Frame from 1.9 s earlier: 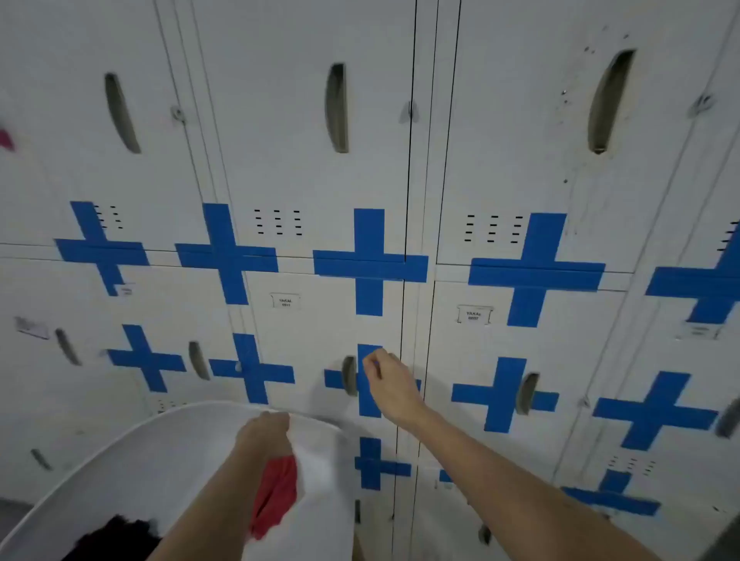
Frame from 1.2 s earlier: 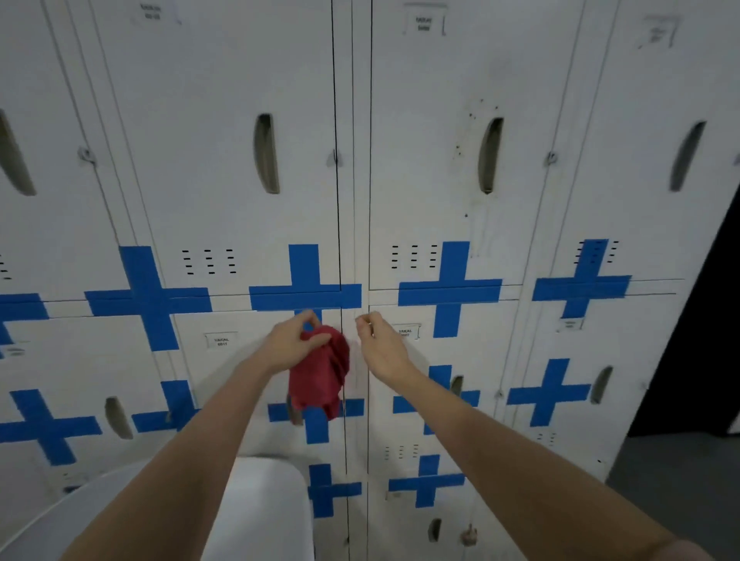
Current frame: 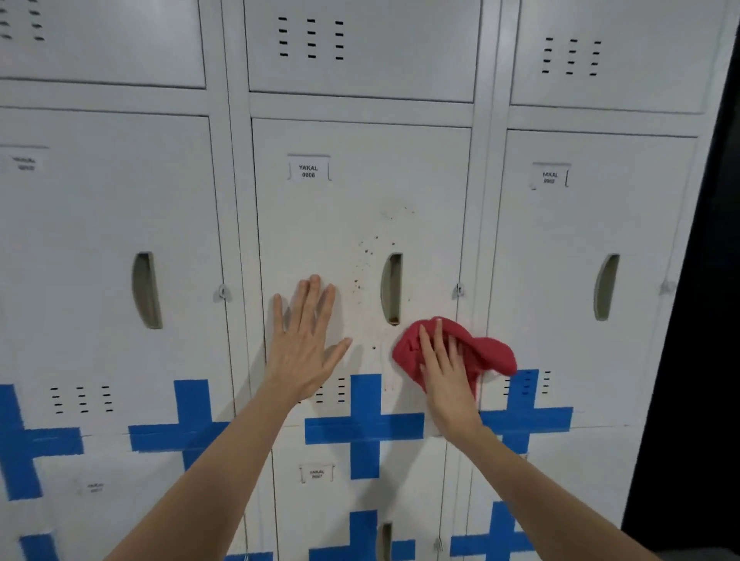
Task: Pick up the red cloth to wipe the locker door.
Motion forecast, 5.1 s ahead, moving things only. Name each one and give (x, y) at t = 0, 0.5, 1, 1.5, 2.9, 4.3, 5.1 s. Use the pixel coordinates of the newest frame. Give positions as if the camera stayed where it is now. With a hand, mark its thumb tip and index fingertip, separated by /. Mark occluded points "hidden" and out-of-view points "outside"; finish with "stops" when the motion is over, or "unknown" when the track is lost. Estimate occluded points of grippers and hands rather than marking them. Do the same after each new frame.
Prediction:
red cloth: (449, 353) (401, 361) (399, 390) (394, 373) (377, 350) (428, 295) (390, 367)
left hand: (347, 335)/(325, 286) (339, 331)/(328, 286) (365, 311)/(361, 269) (342, 325)/(337, 280) (346, 314)/(336, 269) (347, 297)/(334, 251) (333, 307)/(322, 263)
right hand: (429, 368)/(428, 322) (361, 389)/(361, 343) (402, 352)/(396, 336) (392, 412)/(377, 353) (370, 375)/(361, 333) (431, 293)/(416, 254) (400, 391)/(372, 338)

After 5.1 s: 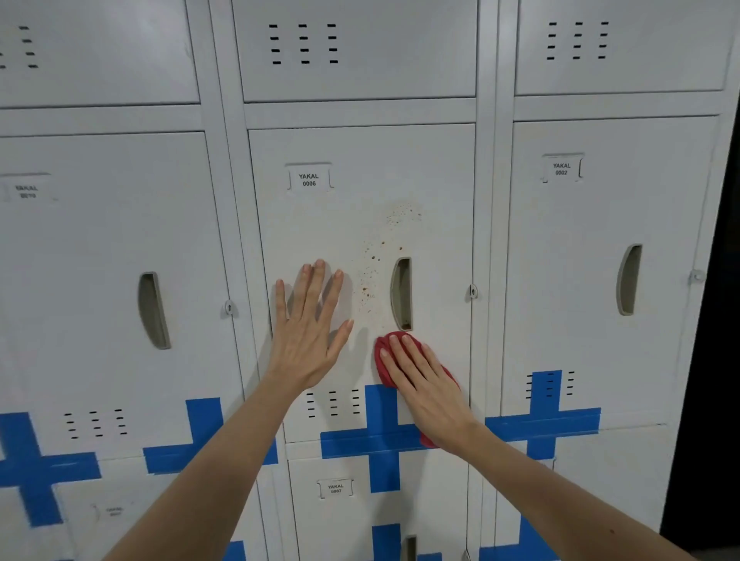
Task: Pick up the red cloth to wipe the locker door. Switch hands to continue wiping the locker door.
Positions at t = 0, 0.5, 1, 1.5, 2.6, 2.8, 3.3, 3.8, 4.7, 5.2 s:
red cloth: (409, 376) (374, 354) (380, 346) (327, 287) (351, 330) (351, 314) (365, 224) (392, 211) (368, 241) (386, 232)
left hand: (348, 318)/(333, 272) (345, 318)/(328, 272) (361, 291)/(350, 286) (341, 281)/(338, 256) (383, 358)/(389, 320) (381, 328)/(380, 292) (390, 227)/(396, 201) (393, 223)/(421, 217) (367, 249)/(403, 218) (389, 250)/(415, 246)
right hand: (422, 401)/(389, 347) (378, 358)/(350, 316) (380, 296)/(386, 279) (419, 286)/(434, 242) (416, 291)/(428, 248) (415, 291)/(429, 249) (419, 293)/(428, 249) (421, 294)/(429, 250) (430, 296)/(436, 254) (438, 308)/(447, 266)

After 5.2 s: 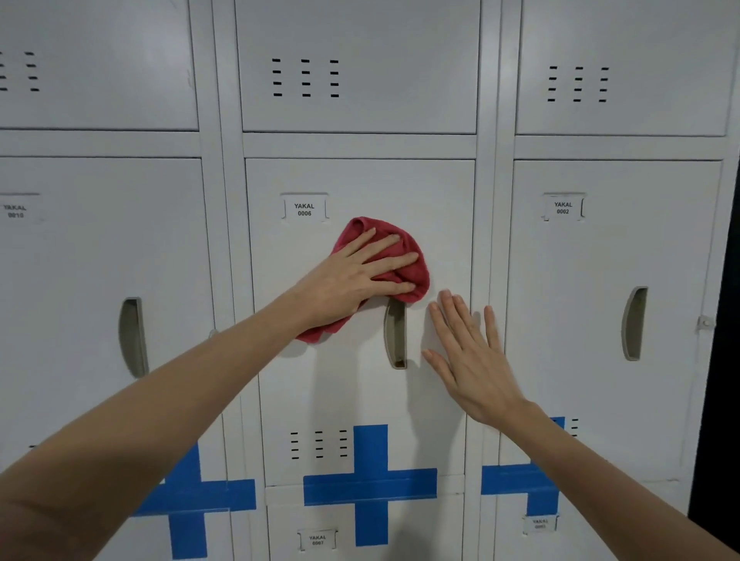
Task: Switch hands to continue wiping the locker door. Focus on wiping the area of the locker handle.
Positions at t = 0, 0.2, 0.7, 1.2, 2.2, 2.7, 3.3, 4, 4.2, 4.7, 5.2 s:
red cloth: (376, 266) (363, 284) (350, 321) (341, 353) (381, 382) (373, 417) (443, 287) (434, 347) (435, 357) (415, 377) (386, 389)
left hand: (378, 285)/(406, 281) (359, 293)/(401, 277) (352, 331)/(381, 291) (374, 366)/(372, 330) (410, 406)/(408, 362) (373, 370)/(368, 335) (389, 349)/(349, 285) (391, 353)/(349, 289) (384, 346)/(349, 290) (378, 339)/(349, 292) (362, 338)/(348, 289)
right hand: (429, 348)/(439, 303) (427, 349)/(439, 303) (424, 348)/(437, 303) (423, 350)/(436, 303) (431, 346)/(438, 303) (432, 343)/(418, 323) (442, 295)/(440, 251) (434, 364)/(418, 308) (434, 377)/(418, 320) (391, 316)/(396, 300) (386, 330)/(372, 311)

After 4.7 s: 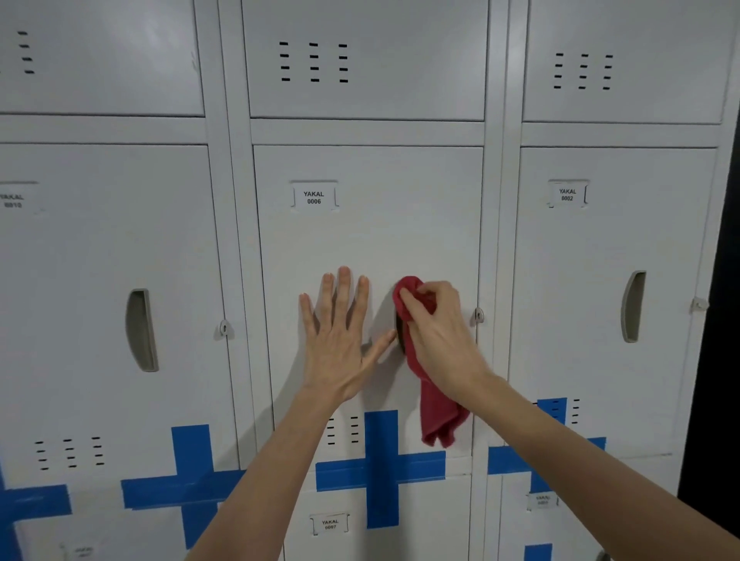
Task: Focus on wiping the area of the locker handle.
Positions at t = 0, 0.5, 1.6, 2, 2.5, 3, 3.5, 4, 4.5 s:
red cloth: (429, 361) (399, 374) (462, 335) (467, 359) (470, 336) (458, 357) (420, 371) (444, 416) (452, 406)
left hand: (390, 326)/(359, 279) (377, 324)/(359, 276) stops
right hand: (404, 302)/(407, 287) (397, 316)/(383, 298) (422, 324)/(415, 296) (429, 339)/(424, 333) (442, 326)/(426, 320) (442, 338)/(423, 316) (417, 343)/(408, 287) (423, 366)/(406, 342) (418, 349)/(410, 350)

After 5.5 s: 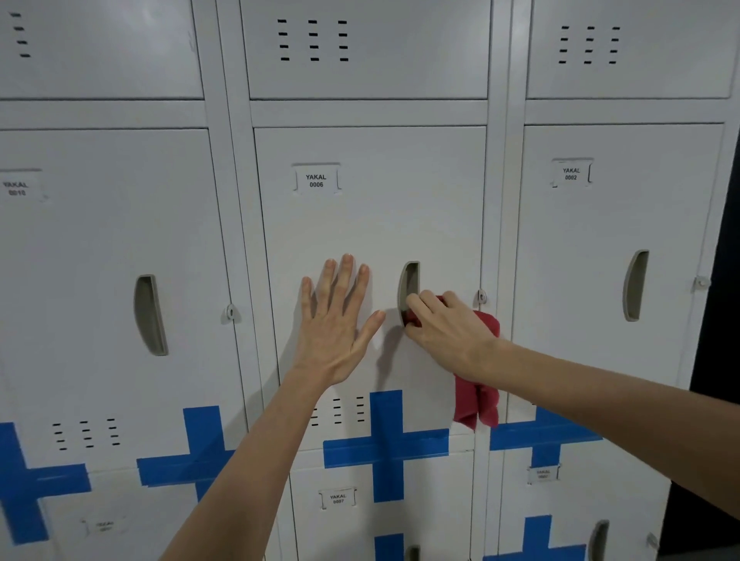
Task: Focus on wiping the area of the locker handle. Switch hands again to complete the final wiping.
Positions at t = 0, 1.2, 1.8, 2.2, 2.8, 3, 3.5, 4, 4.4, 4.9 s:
red cloth: (475, 364) (456, 374) (410, 400) (436, 404) (377, 396) (365, 358) (384, 377) (373, 378) (388, 386) (377, 394)
left hand: (377, 310)/(359, 264) (379, 311)/(360, 266) (378, 311)/(360, 262) (380, 311)/(360, 262) (366, 328)/(360, 321) (413, 303)/(406, 300) (422, 340)/(408, 332) (412, 340)/(407, 331) (414, 340)/(417, 324) (400, 348)/(413, 337)
right hand: (426, 328)/(414, 324) (445, 316)/(416, 302) (406, 334)/(408, 337) (433, 342)/(423, 346) (437, 331)/(441, 286) (443, 299)/(445, 256) (441, 301)/(443, 258) stops

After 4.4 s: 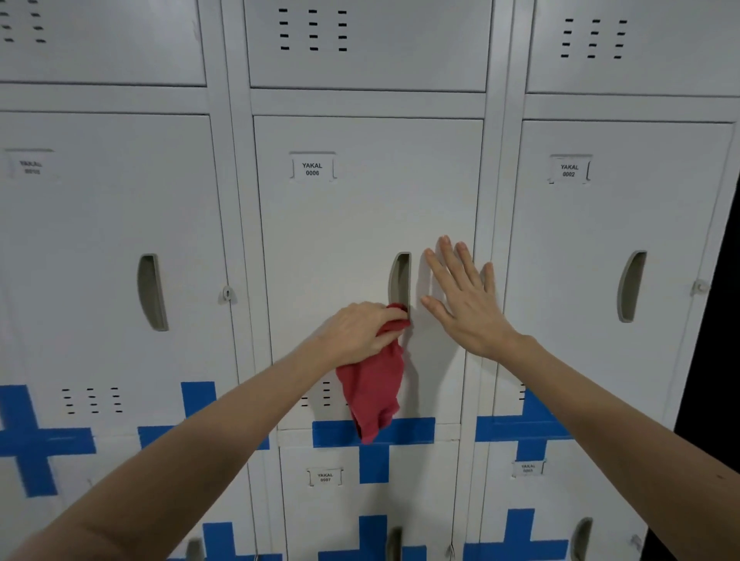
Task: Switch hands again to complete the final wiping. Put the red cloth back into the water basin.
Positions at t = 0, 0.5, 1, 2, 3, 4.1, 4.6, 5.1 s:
red cloth: (375, 372) (363, 379) (377, 362) (382, 380) (386, 298) (259, 440) outside outside
left hand: (402, 329)/(408, 315) (387, 336)/(402, 326) (394, 316)/(397, 301) (401, 320)/(407, 315) (406, 301)/(426, 266) (261, 406)/(253, 375) outside outside
right hand: (426, 294)/(432, 249) (425, 294)/(431, 249) (423, 294)/(430, 249) (426, 292)/(430, 248) (444, 278)/(438, 245) (280, 401)/(261, 438) outside outside

